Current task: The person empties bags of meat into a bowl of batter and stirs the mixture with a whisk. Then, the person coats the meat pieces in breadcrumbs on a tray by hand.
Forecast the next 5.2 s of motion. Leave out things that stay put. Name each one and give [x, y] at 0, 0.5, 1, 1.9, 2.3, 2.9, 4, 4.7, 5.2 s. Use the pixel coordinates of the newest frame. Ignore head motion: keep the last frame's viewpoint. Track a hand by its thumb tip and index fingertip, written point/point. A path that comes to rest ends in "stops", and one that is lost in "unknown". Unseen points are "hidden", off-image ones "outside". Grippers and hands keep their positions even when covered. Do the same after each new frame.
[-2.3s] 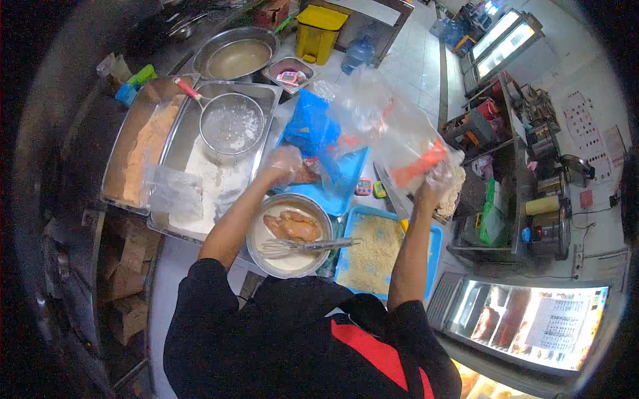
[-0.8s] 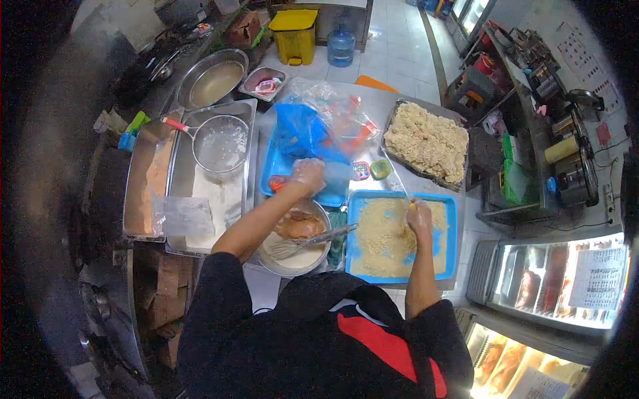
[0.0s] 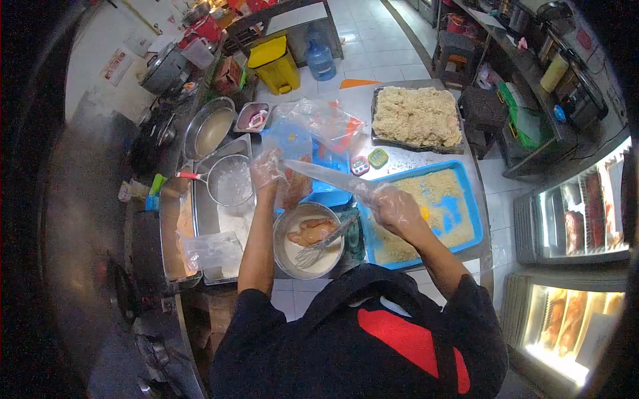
clear plastic meat bag: [290, 168] [283, 168] [265, 175] [255, 194] [277, 186] [322, 219] [331, 216] [311, 165] [321, 183]
knife with yellow handle: [349, 183] [329, 179] [402, 132] [392, 170] stops
left hand: [276, 155]/[277, 150] [277, 160]/[278, 153] [238, 166]/[239, 160] [208, 169]/[218, 175] [214, 173]/[227, 181] [252, 220]/[255, 223] [271, 220]/[273, 227] [253, 167]/[255, 163] [279, 185]/[270, 179]
right hand: [375, 201]/[377, 199] [337, 191]/[337, 190] [408, 135]/[410, 136] [395, 173]/[399, 176] [312, 192]/[305, 195] [317, 197]/[322, 199] [275, 226]/[270, 222] [322, 143]/[318, 140] [349, 207]/[351, 208]

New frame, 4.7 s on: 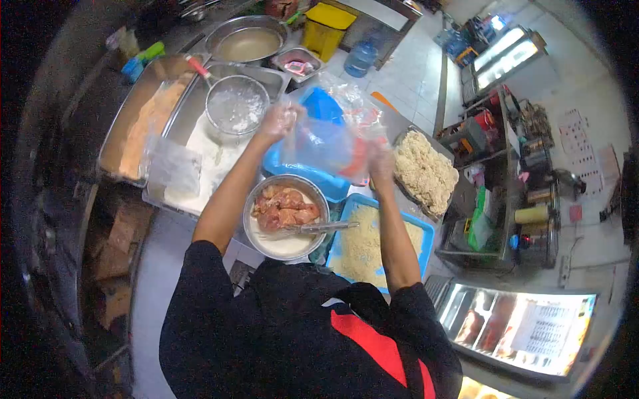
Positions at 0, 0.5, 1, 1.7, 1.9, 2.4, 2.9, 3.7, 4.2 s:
clear plastic meat bag: [324, 148] [316, 166] [311, 159] stops
metal whisk: [312, 228] [316, 227] [319, 235] [291, 224] [299, 241] [285, 231] [317, 224] [292, 220] [309, 248]
left hand: [300, 118]/[301, 115] [298, 149]/[289, 135] [257, 234]/[238, 215] [266, 207]/[262, 185] [265, 212]/[259, 188] [263, 217]/[259, 193] [264, 214]/[261, 191] [287, 199]/[282, 177] [264, 210]/[256, 188]
right hand: [375, 149]/[373, 143] [354, 216]/[351, 215] [356, 201]/[351, 206] [322, 201]/[323, 207] [333, 223]/[325, 232] [317, 215]/[314, 219] [358, 224]/[350, 232] [298, 185]/[300, 181] [329, 234]/[322, 238]

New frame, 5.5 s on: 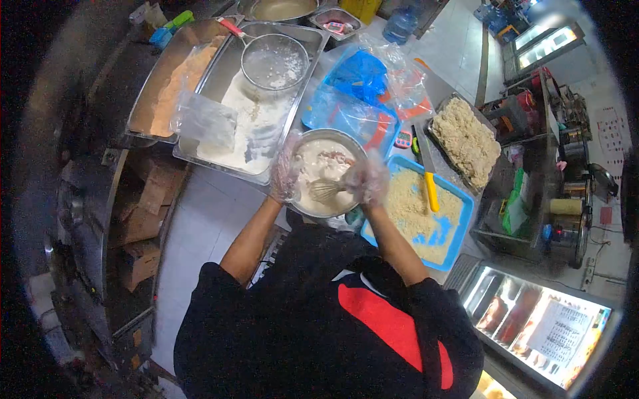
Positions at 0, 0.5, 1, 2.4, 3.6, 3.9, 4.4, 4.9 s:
knife with yellow handle: [426, 169] [426, 169] [426, 169] [426, 169] [426, 169] [426, 169] [440, 166] [449, 165]
metal whisk: [337, 187] [336, 168] [355, 168] [370, 133] [373, 140] stops
battered piece of meat: hidden hidden hidden hidden hidden hidden [297, 168] [312, 200]
left hand: [303, 165]/[292, 138] [306, 176]/[296, 149] [306, 165]/[296, 141] [364, 159]/[353, 143] [326, 201]/[318, 194] [320, 191]/[311, 185] [313, 180]/[307, 174] [331, 211]/[326, 205]
right hand: [367, 160]/[361, 168] [359, 154]/[366, 151] [374, 156]/[374, 161] [371, 135]/[394, 121] [432, 211]/[418, 210] [449, 213]/[454, 213] [459, 202]/[464, 197] [466, 231]/[474, 227]

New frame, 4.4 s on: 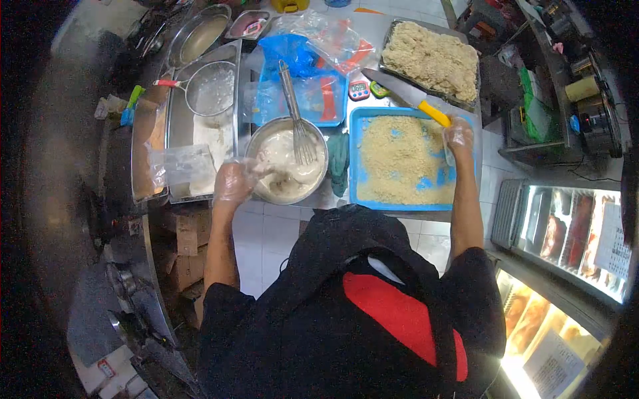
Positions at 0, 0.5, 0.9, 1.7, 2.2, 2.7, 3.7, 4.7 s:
blue tray of breadcrumbs: [410, 160] [411, 159] [410, 159] [402, 161] [397, 161] [406, 160] stops
battered piece of meat: [260, 168] [286, 189] [293, 154] [289, 150] [300, 139] [345, 128] [388, 168] hidden
left hand: [258, 174]/[253, 171] [287, 195]/[283, 191] [282, 147]/[274, 142] [276, 136]/[268, 141] [312, 132]/[307, 131] [362, 123]/[357, 120] [296, 169]/[290, 162] [299, 172]/[292, 165]
right hand: [445, 126]/[450, 119] [471, 155]/[480, 147] [472, 171]/[477, 170] [463, 179]/[464, 179] [456, 183]/[463, 180] [460, 175]/[466, 174] [409, 145]/[409, 140] [411, 170]/[424, 150]

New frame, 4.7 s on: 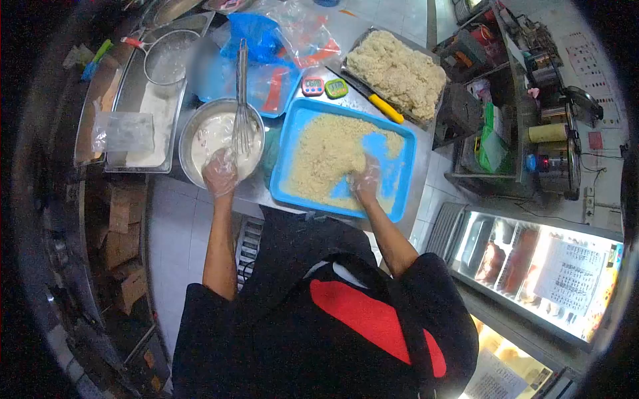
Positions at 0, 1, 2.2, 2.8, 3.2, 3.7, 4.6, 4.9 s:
battered piece of meat: hidden [332, 166] [325, 159] [337, 160] [372, 125] [397, 53] hidden hidden
left hand: [232, 158]/[227, 150] [232, 155]/[227, 151] [232, 155]/[228, 149] [232, 160]/[228, 151] [230, 161]/[226, 154] [230, 163]/[227, 156] [214, 154]/[212, 144] [199, 155]/[197, 144]
right hand: [349, 175]/[367, 157] [323, 155]/[331, 141] [322, 150]/[328, 143] [337, 162]/[336, 151] [388, 110]/[388, 104] [409, 45]/[411, 47] [280, 62]/[288, 58] [275, 48]/[281, 41]

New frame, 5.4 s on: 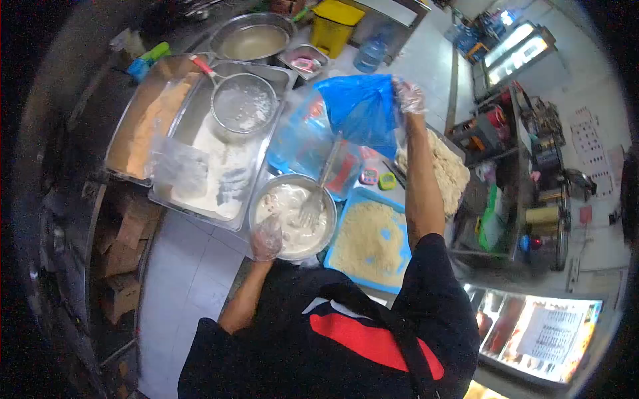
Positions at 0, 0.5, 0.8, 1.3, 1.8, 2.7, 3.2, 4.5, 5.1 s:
blue plastic bag: [362, 110] [394, 222] [386, 233] [407, 246] [425, 244] [428, 254] [436, 252] [445, 219] [344, 110]
left hand: [278, 226]/[277, 216] [278, 227]/[275, 216] [285, 229]/[282, 218] [287, 231]/[282, 217] [280, 227]/[279, 216] [282, 230]/[279, 217] [283, 231]/[278, 217] [285, 229]/[281, 216] [291, 234]/[285, 225]
right hand: [392, 80]/[396, 81] [386, 240]/[387, 226] [417, 229]/[419, 237] [439, 232]/[439, 230] [455, 229]/[457, 228] [461, 258]/[467, 246] [462, 251]/[469, 239] [486, 232]/[493, 226] [385, 136]/[394, 137]

